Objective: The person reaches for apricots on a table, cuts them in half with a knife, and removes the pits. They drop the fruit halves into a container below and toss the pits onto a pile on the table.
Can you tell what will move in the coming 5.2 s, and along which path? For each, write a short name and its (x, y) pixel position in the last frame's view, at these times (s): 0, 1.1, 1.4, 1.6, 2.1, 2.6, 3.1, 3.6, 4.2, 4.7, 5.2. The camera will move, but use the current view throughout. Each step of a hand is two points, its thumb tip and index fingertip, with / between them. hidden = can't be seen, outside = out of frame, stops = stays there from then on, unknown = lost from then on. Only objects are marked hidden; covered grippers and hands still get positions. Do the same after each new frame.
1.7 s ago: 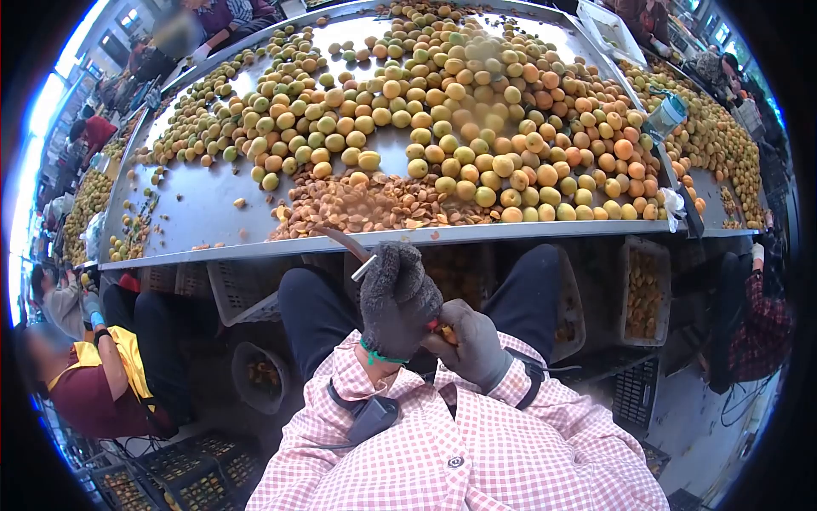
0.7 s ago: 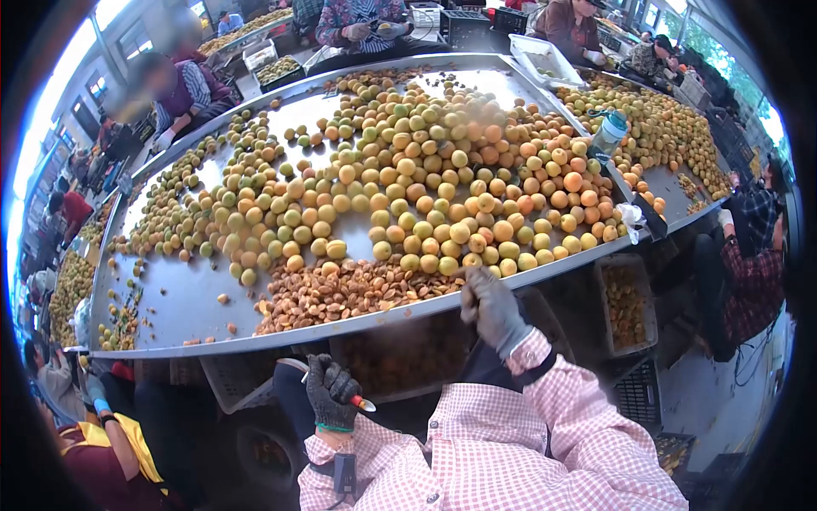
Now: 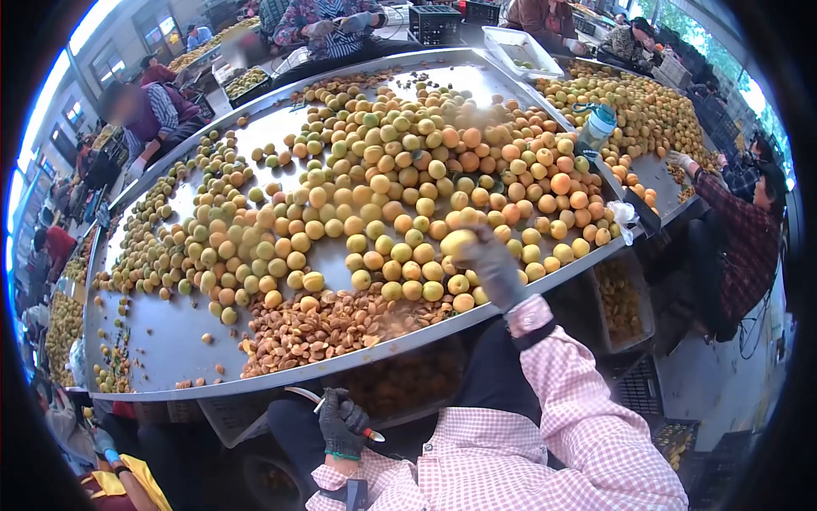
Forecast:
red-handled curved knife: (334, 411) (390, 396) (412, 407) (419, 418) (431, 436) (423, 417) (416, 400) (409, 430) (417, 434) (425, 402) (395, 413)
whole yellow apricot: (458, 243) (449, 395) (436, 413) (438, 418) (451, 434) (443, 419) (436, 403) (457, 411) (453, 419) (452, 391) (473, 359)
left hand: (329, 390)/(344, 394) (406, 421)/(397, 404) (420, 430)/(401, 413) (430, 439)/(414, 422) (433, 451)/(425, 434) (436, 438)/(423, 418) (427, 423)/(408, 400) (429, 448)/(414, 423) (421, 442)/(417, 422) (419, 415)/(410, 397) (398, 424)/(394, 411)
right hand: (460, 248)/(456, 228) (464, 378)/(432, 380) (445, 413)/(426, 395) (446, 416)/(425, 397) (456, 452)/(436, 419) (443, 441)/(424, 410) (437, 415)/(425, 381) (443, 441)/(446, 393) (432, 449)/(437, 406) (432, 410)/(425, 374) (476, 370)/(469, 330)

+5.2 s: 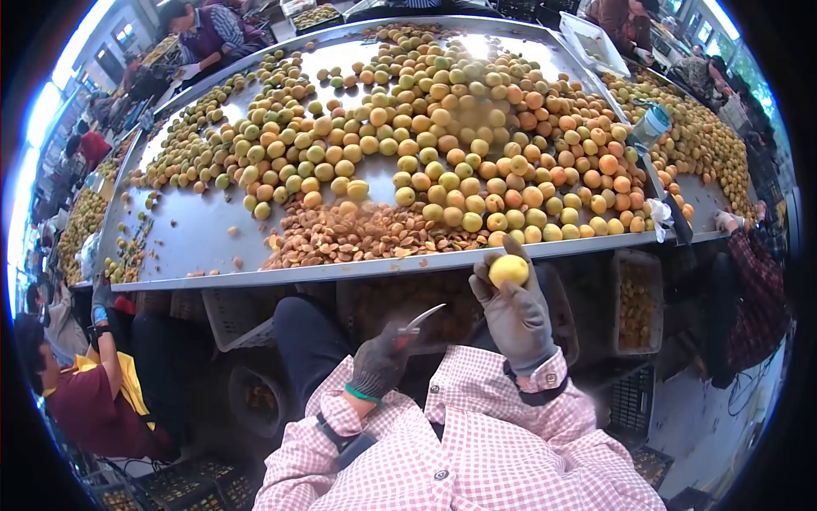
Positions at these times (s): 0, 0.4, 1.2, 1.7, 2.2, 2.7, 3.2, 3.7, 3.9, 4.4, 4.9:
red-handled curved knife: (408, 331) (423, 327) (430, 332) (434, 301) (434, 315) (393, 230) (394, 222) (425, 238) stops
whole yellow apricot: (508, 272) (473, 310) (471, 317) (461, 286) (466, 288) (483, 281) (476, 269) (453, 304) (458, 316) (461, 325) (462, 344)
left hand: (407, 345)/(407, 329) (431, 345)/(429, 322) (428, 338)/(430, 318) (438, 328)/(423, 301) (433, 334)/(425, 315) (401, 252)/(377, 223) (399, 242)/(382, 199) (455, 317)/(456, 272) (461, 336)/(452, 290) (478, 335)/(455, 320) (480, 362)/(459, 325)
right hand: (510, 282)/(510, 243) (454, 335)/(468, 288) (441, 331)/(456, 295) (476, 279)/(454, 267) (495, 281)/(458, 270) (504, 257)/(476, 267) (494, 246)/(467, 256) (462, 267)/(436, 268) (461, 277)/(434, 279) (484, 300)/(469, 320) (449, 334)/(449, 324)

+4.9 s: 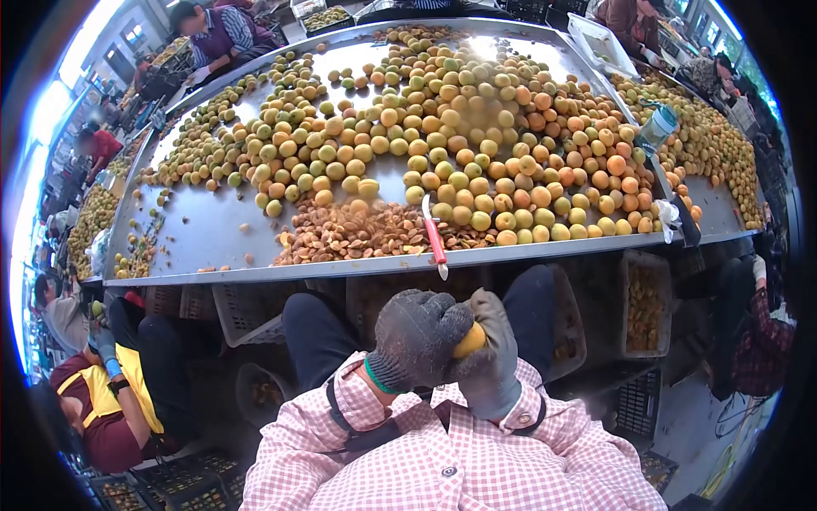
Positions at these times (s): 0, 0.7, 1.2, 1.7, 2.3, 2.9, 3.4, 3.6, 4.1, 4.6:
red-handled curved knife: (434, 236) (434, 236) (434, 236) (436, 232) (445, 256) (483, 298) (468, 309) (438, 301) (463, 326) (446, 362)
whole yellow apricot: (467, 337) (441, 325) (484, 299) (503, 295) (462, 272) (495, 307) (476, 333) (502, 319) (499, 327) (504, 327)
left hand: (485, 356)/(465, 319) (453, 318)/(444, 308) (423, 272)/(424, 274) (478, 288)/(469, 270) (459, 318)/(459, 315) (463, 345)/(440, 275) (474, 352)/(471, 297) (455, 336)/(452, 306) (465, 359)/(458, 314) (459, 386)/(458, 367)
right hand: (455, 327)/(455, 317) (432, 312)/(445, 310) (506, 290)/(480, 285) (500, 309)/(499, 273) (442, 268)/(435, 261) (466, 322)/(468, 304) (458, 361)/(465, 312) (488, 344)/(486, 296) (476, 353)/(482, 308) (483, 358)/(487, 308)

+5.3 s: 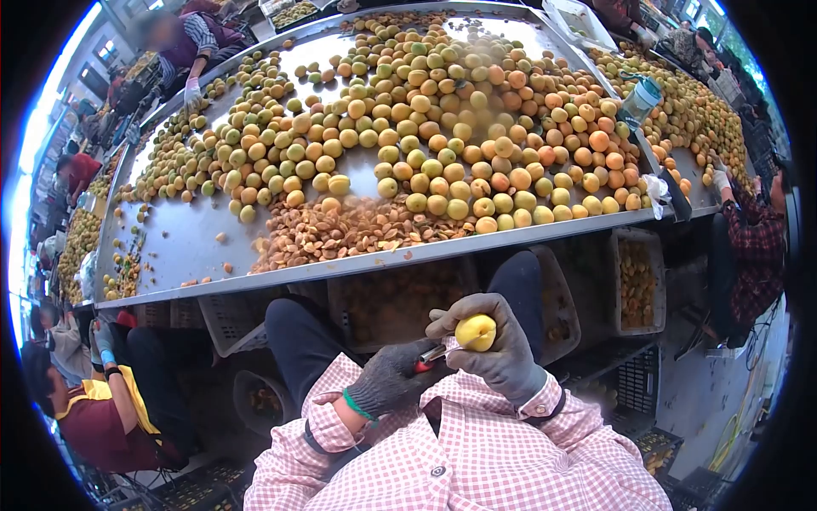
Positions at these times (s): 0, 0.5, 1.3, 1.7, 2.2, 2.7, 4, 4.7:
red-handled curved knife: (433, 356) (434, 315) (438, 323) (433, 330) (401, 291) (418, 330) (425, 338) (433, 365)
whole yellow apricot: (475, 332) (464, 290) (448, 328) (450, 318) (430, 310) (442, 319) (429, 330) (442, 348)
left hand: (452, 376)/(448, 353) (450, 333)/(442, 323) (456, 353)/(443, 282) (463, 340)/(458, 290) (422, 297)/(433, 282) (456, 334)/(452, 289) (444, 360)/(428, 280) (430, 367)/(423, 329)
right hand: (450, 364)/(459, 315) (438, 309)/(451, 269) (439, 324)/(436, 301) (440, 305)/(438, 302) (433, 287)/(438, 294) (459, 298)/(446, 297) (411, 356)/(415, 319) (432, 326)/(413, 317)

